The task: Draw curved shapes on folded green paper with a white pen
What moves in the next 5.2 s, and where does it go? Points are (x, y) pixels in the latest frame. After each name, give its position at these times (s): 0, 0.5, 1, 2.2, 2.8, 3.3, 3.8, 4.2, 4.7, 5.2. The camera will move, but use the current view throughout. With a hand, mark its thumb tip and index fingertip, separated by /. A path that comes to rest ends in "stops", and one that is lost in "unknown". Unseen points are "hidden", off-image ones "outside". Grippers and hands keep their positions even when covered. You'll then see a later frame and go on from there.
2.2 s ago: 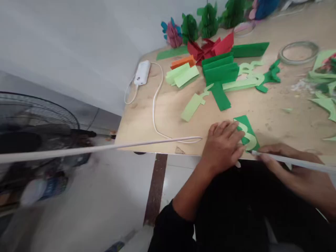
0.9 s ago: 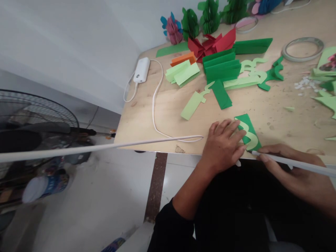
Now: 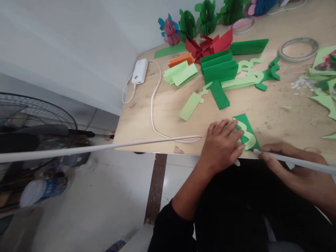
white pen: (297, 162) (299, 160) (294, 169) (297, 161) (294, 161) (294, 161) (297, 162) (299, 161) (303, 157) (307, 156)
right hand: (262, 153)/(262, 152) (265, 153)/(265, 151) (262, 153)/(254, 143) (265, 154)/(261, 151) (261, 154)/(258, 152) (261, 155)/(258, 153) (261, 154)/(259, 152) (264, 152)/(261, 151) (268, 149)/(266, 149) (270, 146)/(268, 146)

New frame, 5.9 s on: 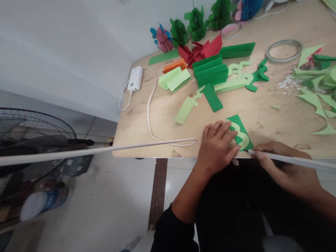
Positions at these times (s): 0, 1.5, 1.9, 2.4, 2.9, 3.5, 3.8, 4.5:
white pen: (293, 160) (290, 164) (282, 171) (280, 171) (278, 172) (284, 170) (289, 169) (289, 165)
right hand: (256, 152)/(254, 152) (259, 154)/(252, 148) (256, 154)/(246, 145) (258, 154)/(247, 149) (256, 154)/(244, 148) (259, 152)/(248, 147) (262, 152)/(252, 145) (261, 152)/(251, 144)

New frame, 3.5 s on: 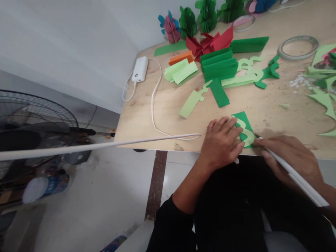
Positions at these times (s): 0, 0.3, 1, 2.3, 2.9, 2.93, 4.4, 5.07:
white pen: (289, 168) (295, 168) (295, 164) (306, 152) (306, 152) (306, 152) (302, 151) (300, 151)
right hand: (264, 150)/(254, 144) (267, 150)/(257, 143) (266, 150)/(257, 141) (269, 143)/(266, 144) (269, 143)/(266, 144) (269, 143)/(266, 144) (267, 139)/(265, 139) (265, 139)/(264, 137)

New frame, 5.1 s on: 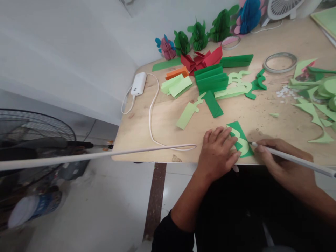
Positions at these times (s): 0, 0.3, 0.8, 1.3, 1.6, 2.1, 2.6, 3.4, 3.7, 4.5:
white pen: (292, 158) (290, 160) (280, 169) (275, 165) (271, 166) (272, 166) (272, 166) (263, 133) (262, 133) (266, 139)
right hand: (259, 148)/(258, 145) (262, 150)/(256, 143) (254, 155)/(247, 147) (252, 154)/(245, 144) (249, 153)/(242, 144) (250, 153)/(242, 143) (249, 153)/(243, 144) (238, 133)/(240, 131) (236, 133)/(238, 131) (240, 136)/(240, 134)

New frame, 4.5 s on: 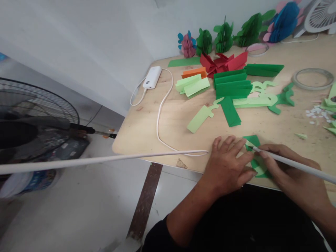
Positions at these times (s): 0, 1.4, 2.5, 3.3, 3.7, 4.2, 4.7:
white pen: (294, 164) (299, 169) (293, 152) (282, 148) (283, 150) (285, 151) (286, 151)
right hand: (262, 155)/(259, 151) (267, 161)/(265, 156) (262, 149)/(262, 152) (259, 147)/(258, 151) (260, 148)/(258, 153) (260, 150)/(258, 152) (263, 150)/(260, 152)

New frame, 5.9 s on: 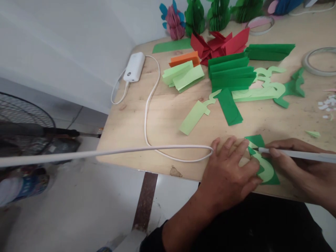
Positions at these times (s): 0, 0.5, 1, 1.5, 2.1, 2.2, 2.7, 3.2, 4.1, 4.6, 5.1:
white pen: (299, 154) (296, 152) (311, 173) (318, 217) (318, 219) (318, 219) (319, 220) (319, 220) (318, 207) (309, 185) (308, 186)
left hand: (261, 180)/(257, 161) (262, 179)/(255, 163) (261, 179)/(254, 162) (260, 178)/(254, 161) (258, 189)/(254, 175) (258, 192)/(255, 176) (257, 194)/(256, 176) (254, 200)/(257, 178) (251, 196)/(257, 178) stops
right hand: (270, 152)/(267, 152) (263, 148)/(261, 147) (286, 168)/(274, 159) (278, 181)/(269, 171) (277, 180)/(270, 169) (276, 179)/(272, 168) (277, 180)/(271, 170) (279, 181)/(270, 170) (281, 182)/(271, 170) (279, 176)/(270, 169) (277, 177)/(268, 168)

